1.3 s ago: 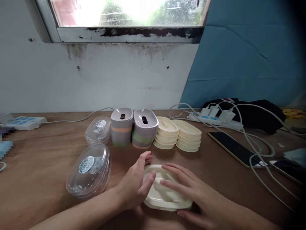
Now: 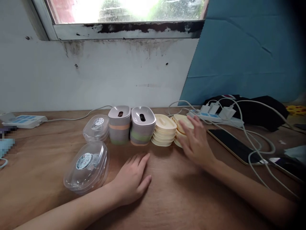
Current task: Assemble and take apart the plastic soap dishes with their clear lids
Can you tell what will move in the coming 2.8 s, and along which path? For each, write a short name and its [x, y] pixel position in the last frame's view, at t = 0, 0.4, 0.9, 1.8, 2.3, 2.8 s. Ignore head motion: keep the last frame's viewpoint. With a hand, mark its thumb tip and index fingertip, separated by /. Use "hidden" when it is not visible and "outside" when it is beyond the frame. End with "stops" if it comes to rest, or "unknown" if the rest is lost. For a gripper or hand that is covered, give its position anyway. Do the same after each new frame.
left hand: [150, 175]/[151, 156] [148, 186]/[144, 159] [148, 187]/[146, 159] [147, 184]/[145, 159] [148, 189]/[146, 162] outside/[141, 212]
right hand: [178, 137]/[177, 121] [163, 185]/[150, 167] [164, 190]/[150, 167] [164, 176]/[150, 166] [165, 189]/[151, 170] [186, 225]/[164, 195]

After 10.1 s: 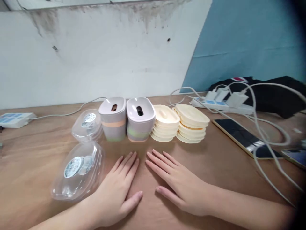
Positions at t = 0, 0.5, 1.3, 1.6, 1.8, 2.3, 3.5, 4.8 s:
cream soap dish base: [192, 115] [192, 115] [192, 115] [189, 114] [187, 113] [185, 113] [150, 165] [147, 160]
right hand: [157, 190]/[145, 162] [157, 185]/[143, 163] [191, 117]/[199, 105] [186, 119]/[192, 112] [181, 119]/[190, 114] [181, 119]/[190, 119] [170, 175]/[154, 158] [134, 120]/[141, 112]

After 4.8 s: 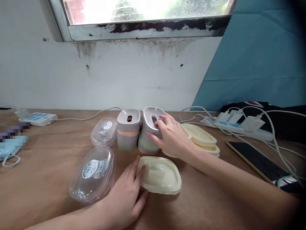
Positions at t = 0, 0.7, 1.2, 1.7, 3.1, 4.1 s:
cream soap dish base: [159, 174] [153, 181] [162, 186] [165, 186] [162, 185] [162, 185]
gray slotted soap dish tray: [154, 120] [174, 180] [163, 176] [165, 178] [162, 178] [162, 179]
clear lid with round sticker: [92, 171] [92, 171] [92, 171] [92, 171] [92, 171] [141, 157]
left hand: [143, 192]/[147, 166] [145, 194]/[144, 165] [144, 193]/[143, 156] [143, 192]/[144, 160] [142, 195]/[150, 166] [141, 182]/[132, 134]
right hand: [149, 132]/[155, 125] [196, 207]/[178, 186] [185, 199]/[166, 178] [185, 202]/[169, 169] [180, 198]/[168, 164] [180, 201]/[173, 158]

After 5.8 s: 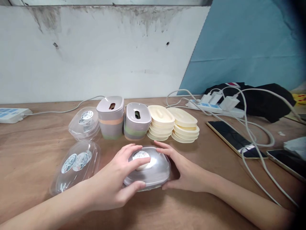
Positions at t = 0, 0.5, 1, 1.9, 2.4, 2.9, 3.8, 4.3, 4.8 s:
gray slotted soap dish tray: [148, 169] [147, 167] [145, 168] [144, 170] [173, 184] [230, 125] [204, 125] stops
clear lid with round sticker: [146, 165] [145, 164] [144, 165] [143, 167] [173, 179] [230, 120] [204, 120] stops
left hand: [140, 183]/[153, 160] [137, 185]/[151, 161] [136, 189]/[149, 164] [134, 193]/[148, 164] [138, 197]/[142, 163] [139, 200]/[146, 171] unknown
right hand: [163, 189]/[154, 150] [163, 184]/[155, 143] [163, 185]/[153, 146] [163, 186]/[154, 150] [194, 205]/[179, 171] [215, 131]/[233, 116] [199, 135]/[212, 118] [221, 136]/[220, 122] [219, 133]/[215, 118]

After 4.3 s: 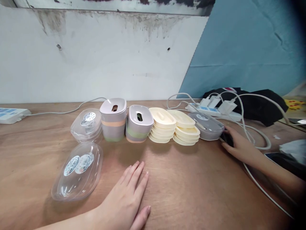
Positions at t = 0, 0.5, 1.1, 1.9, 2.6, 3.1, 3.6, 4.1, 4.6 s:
cream soap dish base: [182, 118] [182, 118] [182, 118] [182, 118] [182, 118] [182, 118] [181, 119] [144, 173] [148, 164]
left hand: [144, 206]/[150, 173] [143, 206]/[150, 174] [146, 208]/[150, 173] [144, 188]/[146, 162] unknown
right hand: [221, 139]/[219, 125] [218, 136]/[215, 122] [207, 144]/[203, 125] unknown

